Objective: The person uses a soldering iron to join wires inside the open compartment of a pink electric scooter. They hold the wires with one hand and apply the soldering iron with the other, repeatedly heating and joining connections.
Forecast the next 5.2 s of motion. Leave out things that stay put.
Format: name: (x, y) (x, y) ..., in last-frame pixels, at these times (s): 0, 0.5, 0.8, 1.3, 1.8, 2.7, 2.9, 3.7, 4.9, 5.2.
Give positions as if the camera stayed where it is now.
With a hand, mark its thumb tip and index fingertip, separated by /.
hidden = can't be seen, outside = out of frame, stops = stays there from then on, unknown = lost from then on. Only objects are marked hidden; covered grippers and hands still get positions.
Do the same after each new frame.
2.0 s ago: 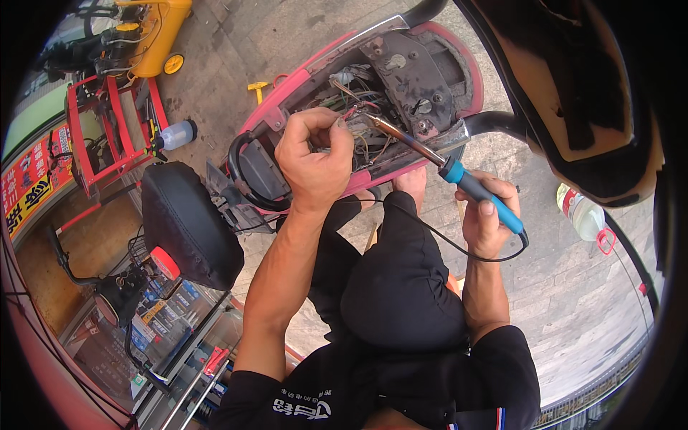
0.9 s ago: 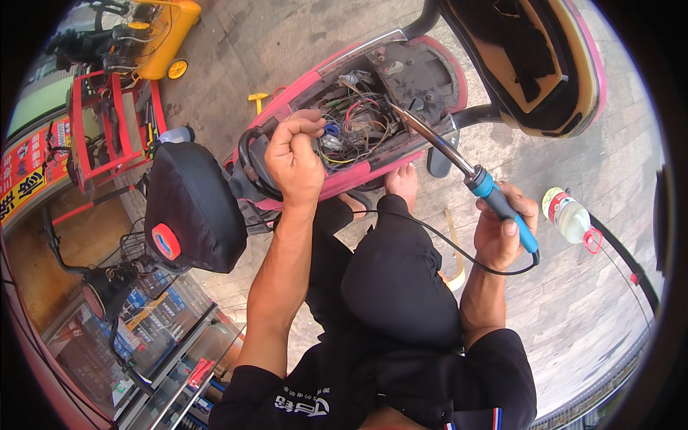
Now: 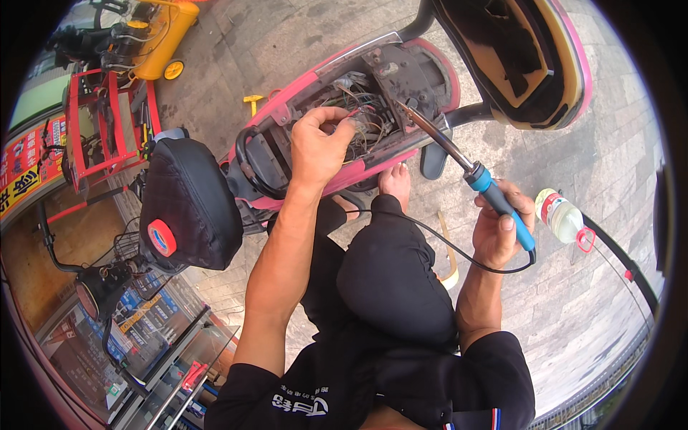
blue-handled soldering iron: (478, 177) (480, 177) (481, 161) (472, 161) (485, 168) (493, 169) (496, 169) (488, 172) (432, 144) (451, 302)
red scooter wires: (355, 112) (350, 105) (352, 106) (359, 109) (369, 124) (365, 118) (364, 117) hidden (349, 131) hidden
left hand: (349, 122)/(345, 117) (343, 111)/(345, 108) (344, 112)/(340, 105) (349, 117)/(346, 110) (357, 131)/(357, 125) (354, 127)/(346, 121) (352, 128)/(350, 123) (369, 132)/(367, 130) (334, 137)/(340, 125) (306, 139)/(302, 130)
right hand: (506, 223)/(511, 193) (509, 225)/(516, 193) (513, 213)/(519, 180) (502, 209)/(507, 177) (514, 219)/(520, 187) (521, 223)/(527, 186) (522, 224)/(530, 187) (517, 223)/(523, 190) (505, 231)/(499, 156) (485, 356)/(508, 302)

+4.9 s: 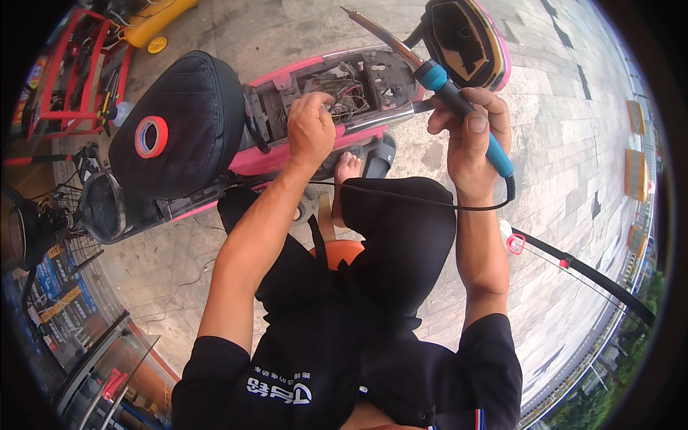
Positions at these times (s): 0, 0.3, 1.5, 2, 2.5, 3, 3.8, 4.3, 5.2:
blue-handled soldering iron: (431, 75) (456, 146) (460, 208) (472, 201) (482, 200) (467, 198) (441, 160) (417, 126) (415, 131)
red scooter wires: (335, 105) hidden hidden hidden hidden hidden hidden hidden (351, 89)
left hand: (322, 107)/(330, 98) (298, 104)/(297, 96) (275, 101)/(280, 90) (295, 91)/(304, 80) (300, 75)/(310, 65) (298, 73)/(304, 66) (300, 66)/(303, 62) (312, 73)/(319, 70) (327, 89)/(327, 81)
right hand: (474, 116)/(463, 90) (487, 199)/(486, 160) (477, 255)/(478, 211) (481, 248)/(486, 207) (483, 250)/(494, 213) (465, 243)/(478, 211) (441, 194)/(446, 170) (428, 156)/(428, 137) (437, 155)/(430, 140)

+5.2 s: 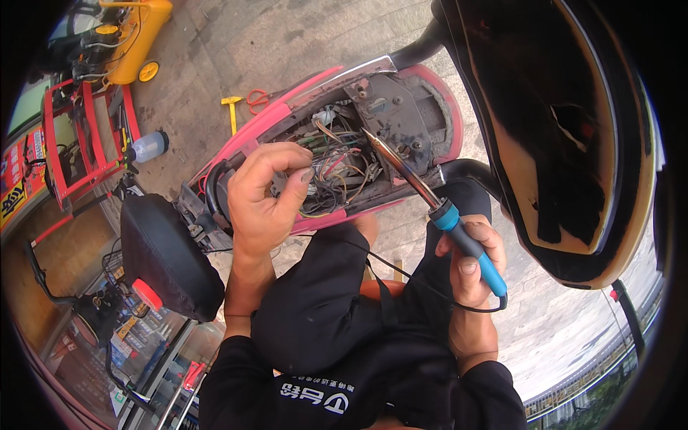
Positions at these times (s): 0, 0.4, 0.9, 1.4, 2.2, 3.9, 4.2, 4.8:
thin silver solder wire: (325, 159) (328, 158) (333, 158) (334, 159) hidden (339, 159) stops
left hand: (306, 169)/(300, 160) (316, 165)/(304, 159) (322, 168)/(311, 162) (324, 167)/(314, 161) unknown

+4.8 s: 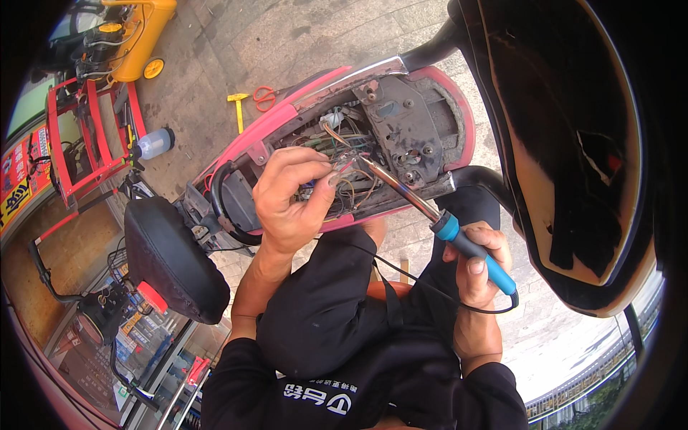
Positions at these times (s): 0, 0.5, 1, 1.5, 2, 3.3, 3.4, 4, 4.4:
left hand: (332, 176)/(325, 168) (327, 172)/(318, 166) (323, 172)/(313, 166) (317, 173)/(307, 167) (328, 169)/(323, 160) (336, 171)/(332, 163) (336, 172)/(333, 164) (335, 174)/(331, 167) (332, 173)/(328, 167)
right hand: (474, 266)/(470, 230) (470, 268)/(467, 231) (478, 261)/(467, 221) (480, 265)/(467, 223) (482, 259)/(468, 220) (482, 258)/(469, 220) (481, 258)/(468, 222) (458, 269)/(463, 239) (451, 275)/(456, 243)

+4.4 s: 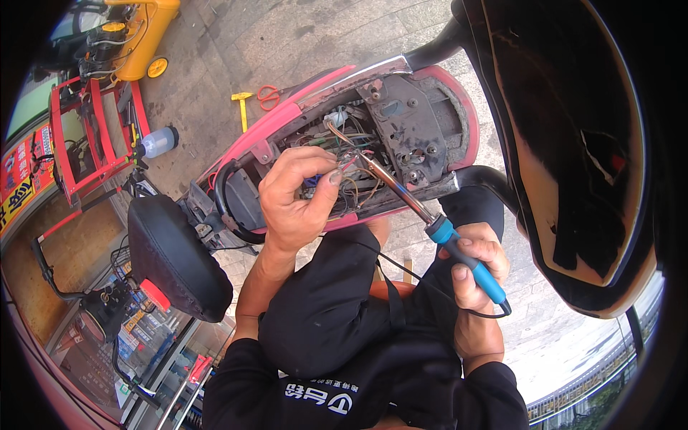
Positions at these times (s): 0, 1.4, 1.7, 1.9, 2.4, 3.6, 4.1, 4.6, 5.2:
blue-handled soldering iron: (440, 229) (460, 213) (461, 212) (454, 214) (444, 219) (438, 227) stops
thin silver solder wire: (345, 163) (330, 160) (332, 159) (333, 157) (336, 158) (335, 158) (335, 159) (334, 159) (320, 158)
left hand: (336, 172)/(331, 166) (316, 167)/(311, 157) (318, 167)/(314, 157) (318, 165)/(314, 157) (321, 167)/(317, 158) (321, 168)/(317, 157) (319, 169)/(315, 158) (318, 169)/(313, 158) (305, 168)/(291, 152)
right hand: (454, 274)/(459, 243) (507, 239)/(472, 214) (509, 237)/(471, 217) (499, 244)/(469, 219) (480, 254)/(466, 221) (457, 268)/(460, 239) (454, 266)/(459, 238) (452, 265)/(459, 238) (463, 265)/(464, 234)

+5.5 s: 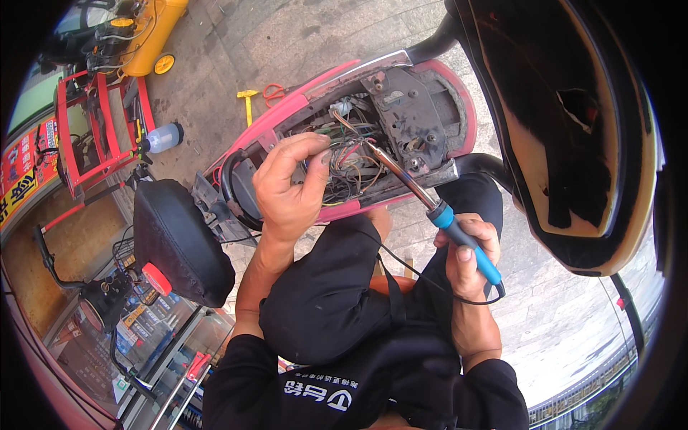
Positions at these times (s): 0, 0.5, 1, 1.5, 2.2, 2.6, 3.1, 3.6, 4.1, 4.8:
thin silver solder wire: (341, 145) (353, 147) (354, 148) (355, 148) (358, 148) (347, 148) (335, 144) stops
left hand: (324, 152)/(320, 144) (341, 153)/(341, 144) (342, 155)/(342, 146) (342, 156)/(345, 146) (343, 156)/(345, 147) (333, 156)/(332, 148) (323, 151)/(317, 144) (320, 150)/(314, 142) stops

